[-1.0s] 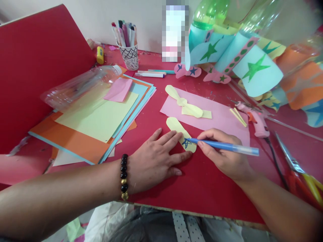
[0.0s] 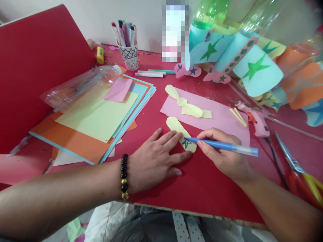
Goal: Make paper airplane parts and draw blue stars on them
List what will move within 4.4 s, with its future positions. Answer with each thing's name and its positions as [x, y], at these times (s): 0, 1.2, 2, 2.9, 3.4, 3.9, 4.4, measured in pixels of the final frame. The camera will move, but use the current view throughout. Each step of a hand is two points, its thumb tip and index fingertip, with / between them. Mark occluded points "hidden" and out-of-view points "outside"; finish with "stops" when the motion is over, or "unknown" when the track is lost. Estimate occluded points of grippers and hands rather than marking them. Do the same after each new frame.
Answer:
blue marker pen: [222, 145] [230, 147] [231, 148] [226, 146] [226, 144] [226, 145] [226, 147]
right hand: [199, 142]/[198, 141] [205, 144]/[205, 146] [205, 144]/[204, 146] [202, 143]/[201, 142] [203, 141]/[203, 141] [203, 141]/[203, 141] [203, 144]/[202, 145]

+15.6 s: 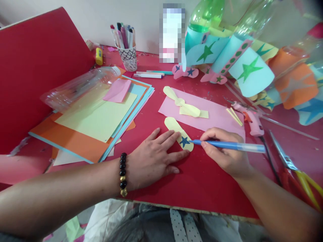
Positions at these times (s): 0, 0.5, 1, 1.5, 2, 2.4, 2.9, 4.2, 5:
blue marker pen: [227, 145] [224, 146] [223, 145] [222, 146] [221, 145] [217, 145] [218, 146] [220, 146] [224, 134]
left hand: [181, 169]/[190, 151] [180, 170]/[191, 151] [181, 170]/[190, 151] [181, 170]/[191, 151] [181, 170]/[191, 151] [181, 169]/[189, 151] [181, 170]/[190, 151] [181, 170]/[190, 151] [181, 163]/[190, 145]
right hand: [202, 143]/[202, 145] [201, 143]/[201, 147] [201, 143]/[200, 145] [200, 143]/[200, 146] [198, 142]/[197, 143] [197, 142]/[196, 144] [198, 143]/[196, 146] [198, 144]/[198, 147] [209, 127]/[204, 125]

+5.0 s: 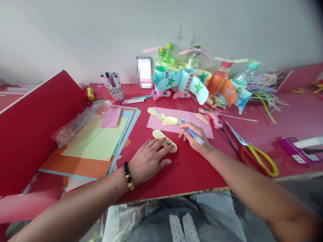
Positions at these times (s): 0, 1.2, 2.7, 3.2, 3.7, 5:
blue marker pen: [192, 132] [187, 135] [192, 134] [189, 135] [177, 138] [180, 130]
left hand: [169, 160]/[173, 146] [157, 136]/[161, 134] [154, 136]/[158, 125] [160, 143]/[166, 132] [161, 149]/[174, 136] [172, 160]/[173, 158]
right hand: [182, 130]/[180, 129] [180, 132]/[178, 131] [181, 131]/[181, 129] [176, 139]/[177, 130] [169, 145]/[167, 134] [173, 136]/[170, 126]

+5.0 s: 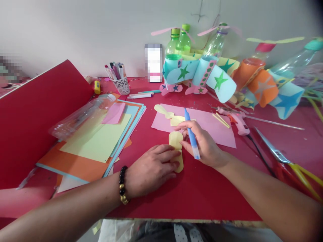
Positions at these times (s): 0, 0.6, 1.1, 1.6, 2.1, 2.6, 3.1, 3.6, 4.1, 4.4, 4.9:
blue marker pen: [192, 134] [194, 130] [192, 145] [189, 145] [189, 145] [189, 145] [190, 144] [198, 143] [199, 154] [204, 148] [211, 147]
left hand: [178, 173]/[181, 169] [176, 174]/[183, 165] [176, 177]/[184, 164] [173, 171]/[179, 156] [173, 170]/[178, 154] [169, 161]/[177, 153] [165, 154]/[161, 147] [166, 150]/[162, 143] [169, 155]/[166, 148] [169, 156]/[169, 148] [169, 157]/[170, 150]
right hand: [182, 142]/[179, 128] [182, 139]/[183, 124] [183, 150]/[182, 144] [183, 151]/[181, 146] [184, 152]/[181, 147] [187, 154]/[181, 147] [185, 153]/[181, 144] [186, 148]/[186, 141] [181, 156]/[185, 147] [185, 150]/[191, 141] [187, 150]/[193, 139]

